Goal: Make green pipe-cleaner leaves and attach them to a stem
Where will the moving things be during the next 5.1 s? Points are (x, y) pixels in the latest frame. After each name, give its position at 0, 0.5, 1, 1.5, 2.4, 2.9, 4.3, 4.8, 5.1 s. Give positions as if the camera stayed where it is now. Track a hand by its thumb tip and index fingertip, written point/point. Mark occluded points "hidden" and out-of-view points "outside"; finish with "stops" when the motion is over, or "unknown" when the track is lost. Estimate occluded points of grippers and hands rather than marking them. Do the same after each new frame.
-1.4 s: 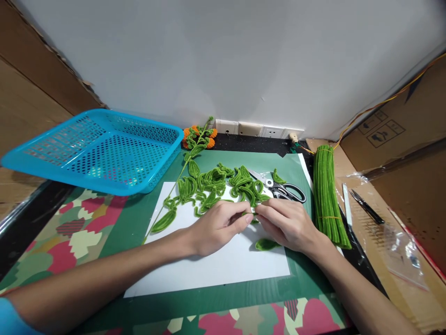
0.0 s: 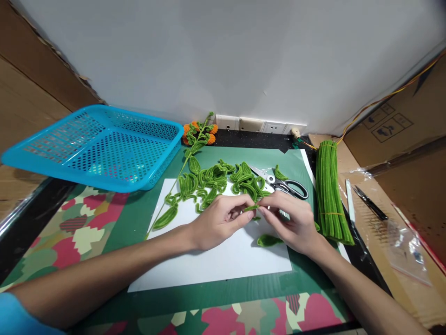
small green pipe-cleaner piece: (252, 208) (257, 214) (256, 215) (257, 214) (259, 215) (259, 217) stops
left hand: (257, 212)/(253, 220) (258, 213)/(250, 228) (260, 214)/(249, 228) (259, 213)/(249, 229) (259, 215)/(249, 231) (259, 223)/(250, 235) (260, 218)/(249, 234) stops
right hand: (263, 210)/(258, 211) (262, 213)/(256, 214) (260, 219)/(257, 215) (261, 218)/(258, 215) (264, 220)/(260, 216) (263, 227)/(262, 223) stops

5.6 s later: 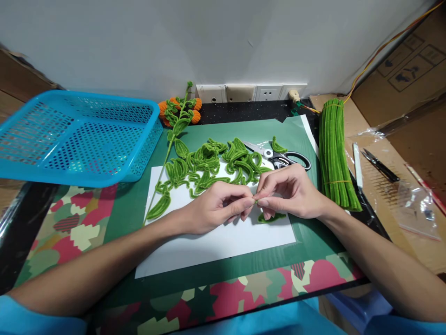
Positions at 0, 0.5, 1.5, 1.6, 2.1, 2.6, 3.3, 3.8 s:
small green pipe-cleaner piece: (256, 201) (254, 197) (253, 193) (252, 191) (249, 190) (246, 188) (243, 182) (243, 179)
left hand: (256, 203)/(244, 219) (254, 201)/(243, 216) (250, 193)/(244, 211) (250, 190)/(244, 208) (251, 191)/(242, 206) (251, 191)/(244, 203) (241, 190)/(235, 205) (242, 179)/(233, 202)
right hand: (261, 211)/(262, 207) (261, 209)/(263, 203) (254, 204)/(254, 193) (253, 201)/(254, 192) (256, 191)/(250, 189) (251, 194)/(260, 195) (245, 190)/(252, 193) (246, 183)/(253, 187)

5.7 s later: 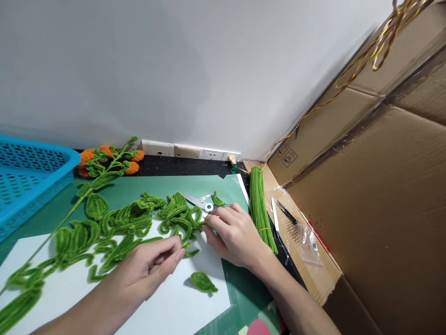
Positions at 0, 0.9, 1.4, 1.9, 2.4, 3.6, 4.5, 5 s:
long green pipe cleaner: hidden (263, 205) (260, 201) (284, 187) (314, 192) (266, 208) (243, 193) (194, 224)
right hand: (207, 225)/(208, 227) (259, 197)/(265, 208) (257, 198)/(265, 209) (280, 186)/(281, 195) (313, 191)/(311, 199) (225, 236)/(216, 228) (227, 223)/(229, 215) (209, 236)/(191, 227)

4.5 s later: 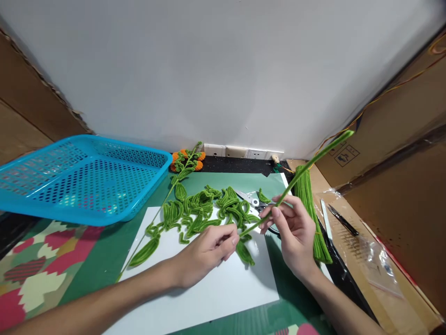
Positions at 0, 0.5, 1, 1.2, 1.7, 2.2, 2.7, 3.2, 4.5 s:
long green pipe cleaner: (291, 184) (245, 208) (239, 214) (236, 214) (245, 215) (243, 219) (253, 221) (266, 215) (267, 218)
left hand: (243, 237)/(227, 255) (244, 235)/(234, 249) (238, 221)/(235, 215) (235, 218)/(231, 207) (234, 215)/(229, 208) (234, 217)/(231, 219) (234, 217)/(232, 220) (233, 216)/(231, 218) (236, 222)/(232, 236)
right hand: (275, 210)/(278, 203) (257, 220)/(243, 210) (259, 222)/(242, 215) (261, 220)/(245, 213) (266, 224)/(248, 203) (268, 224)/(244, 213) (270, 217)/(256, 215) (273, 219)/(257, 213) (263, 225)/(231, 240)

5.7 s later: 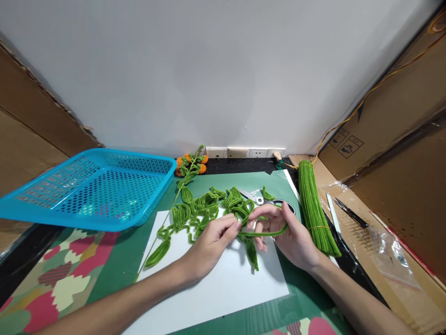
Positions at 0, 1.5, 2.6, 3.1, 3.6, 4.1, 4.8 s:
long green pipe cleaner: (283, 230) (294, 229) (284, 213) (283, 214) stops
left hand: (243, 222)/(234, 243) (248, 236)/(247, 248) (247, 232)/(234, 250) (246, 230)/(235, 250) (247, 232)/(233, 252) (249, 234)/(234, 251) (250, 235)/(236, 252)
right hand: (282, 199)/(250, 221) (252, 249)/(229, 222) (255, 231)/(243, 212) (255, 230)/(243, 213) (253, 231)/(243, 216) (255, 227)/(246, 212) (255, 227)/(247, 214)

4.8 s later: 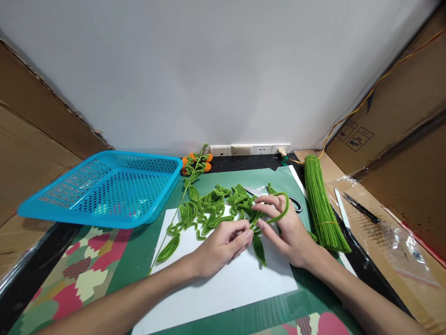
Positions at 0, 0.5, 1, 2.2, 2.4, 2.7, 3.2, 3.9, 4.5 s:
right hand: (261, 222)/(253, 210) (260, 223)/(253, 215) (260, 224)/(253, 218) (258, 225)/(252, 220) (258, 225)/(252, 221) (258, 226)/(252, 221) stops

